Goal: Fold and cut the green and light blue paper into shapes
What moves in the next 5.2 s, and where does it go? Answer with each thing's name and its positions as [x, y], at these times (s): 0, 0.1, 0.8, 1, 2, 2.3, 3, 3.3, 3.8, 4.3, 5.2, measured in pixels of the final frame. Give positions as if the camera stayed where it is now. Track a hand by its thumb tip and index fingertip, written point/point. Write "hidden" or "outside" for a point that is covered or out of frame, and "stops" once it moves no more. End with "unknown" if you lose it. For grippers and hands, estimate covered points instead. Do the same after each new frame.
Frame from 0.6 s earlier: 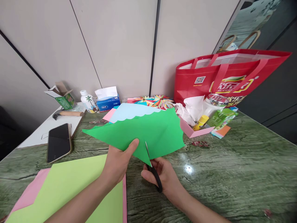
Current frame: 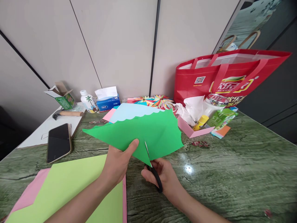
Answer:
green paper sheet: [136, 132] [136, 132] [136, 132] [136, 132] [130, 126] [127, 127] [132, 131] [134, 133] [135, 135] [133, 138] [133, 137]
left hand: [141, 138]/[131, 126] [141, 138]/[131, 125] [141, 138]/[131, 125] [140, 138]/[131, 125] [133, 131]/[124, 120] [133, 132]/[127, 119] [137, 137]/[135, 128] [141, 140]/[139, 134] [143, 142]/[141, 135] [144, 143]/[135, 131] [141, 141]/[129, 128]
right hand: [138, 177]/[147, 168] [138, 177]/[146, 168] [138, 174]/[148, 170] [138, 173]/[148, 170] [138, 182]/[145, 168] [143, 179]/[139, 155] [146, 186]/[139, 173] [141, 190]/[142, 177] [143, 185]/[144, 167] [140, 181]/[145, 167] [139, 187]/[144, 167]

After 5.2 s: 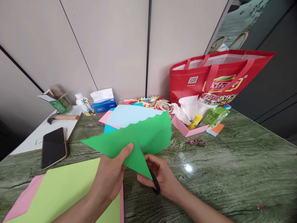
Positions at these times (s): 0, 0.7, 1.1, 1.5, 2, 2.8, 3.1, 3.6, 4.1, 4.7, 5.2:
right hand: [134, 189]/[140, 168] [135, 187]/[140, 170] [134, 185]/[139, 169] [133, 185]/[140, 170] [134, 184]/[140, 171] [135, 181]/[140, 171] [141, 167]/[142, 172] [135, 178]/[143, 170] [141, 169]/[149, 160] [148, 154]/[149, 159] [150, 151]/[149, 160]

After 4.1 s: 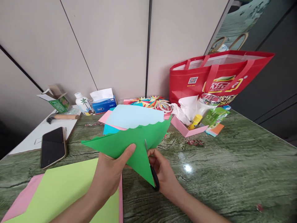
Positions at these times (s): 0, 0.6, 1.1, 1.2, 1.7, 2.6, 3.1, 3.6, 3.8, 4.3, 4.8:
green paper sheet: [128, 141] [128, 141] [128, 141] [128, 141] [129, 142] [130, 146] [130, 146] [132, 149] [132, 149] [133, 149] [134, 150]
left hand: [136, 146]/[127, 131] [137, 146]/[127, 134] [136, 146]/[127, 132] [137, 146]/[127, 132] [137, 146]/[131, 139] [139, 148]/[132, 140] [140, 149]/[132, 138] [140, 151]/[135, 142] stops
right hand: [140, 170]/[148, 160] [147, 155]/[149, 160] [150, 151]/[148, 160] [149, 152]/[148, 160] [150, 151]/[150, 159] [150, 152]/[154, 160] [147, 158]/[154, 161] [149, 154]/[156, 161] [145, 163]/[156, 161] [148, 159]/[156, 161] [149, 155]/[156, 160]

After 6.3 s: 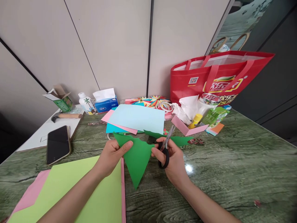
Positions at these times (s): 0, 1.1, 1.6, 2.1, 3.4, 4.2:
green paper sheet: [136, 157] [130, 141] [120, 141] [119, 142] [121, 148] [119, 153]
black-handled scissors: [164, 147] [162, 146] [152, 161] [153, 154] [156, 152] [151, 162]
left hand: [134, 143]/[134, 152] [137, 143]/[139, 146] [128, 144]/[130, 144] [130, 146]/[132, 146] [133, 145]/[134, 145] [131, 147]/[133, 150]
right hand: [152, 149]/[157, 142] [150, 149]/[153, 144] [144, 174]/[139, 160] [145, 161]/[144, 152] [147, 160]/[147, 152] [146, 175]/[139, 164]

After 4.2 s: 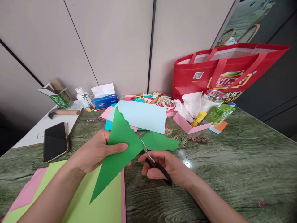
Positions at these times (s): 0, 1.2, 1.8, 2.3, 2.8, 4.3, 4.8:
green paper sheet: [118, 152] [117, 153] [117, 153] [119, 154] [122, 157] [125, 161] [125, 161]
left hand: [131, 147]/[133, 149] [129, 147]/[133, 148] [129, 147]/[131, 149] [131, 148]/[135, 148] [135, 151]/[140, 147] [136, 146]/[139, 152] [136, 146]/[138, 153]
right hand: [147, 177]/[140, 164] [144, 172]/[143, 168] [143, 170]/[144, 169] [143, 173]/[143, 167] [143, 174]/[143, 167] [144, 177]/[145, 170] [143, 177]/[145, 171]

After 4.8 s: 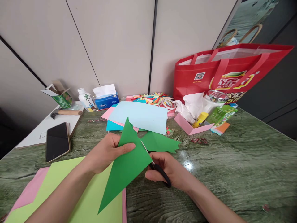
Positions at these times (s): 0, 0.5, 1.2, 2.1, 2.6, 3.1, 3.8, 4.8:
green paper sheet: [126, 162] [126, 161] [129, 167] [130, 168] [131, 170] [133, 169] [138, 176] [138, 176]
left hand: [137, 146]/[139, 153] [137, 146]/[140, 153] [142, 151]/[145, 156] [141, 152]/[144, 157] [143, 153]/[145, 158] [142, 150]/[140, 158] [143, 146]/[129, 157] [143, 146]/[132, 158]
right hand: [145, 177]/[146, 172] [144, 174]/[147, 173] [144, 179]/[145, 169] [144, 176]/[147, 172] [145, 180]/[147, 172] [146, 176]/[148, 173] [145, 183]/[140, 168] [144, 178]/[146, 171]

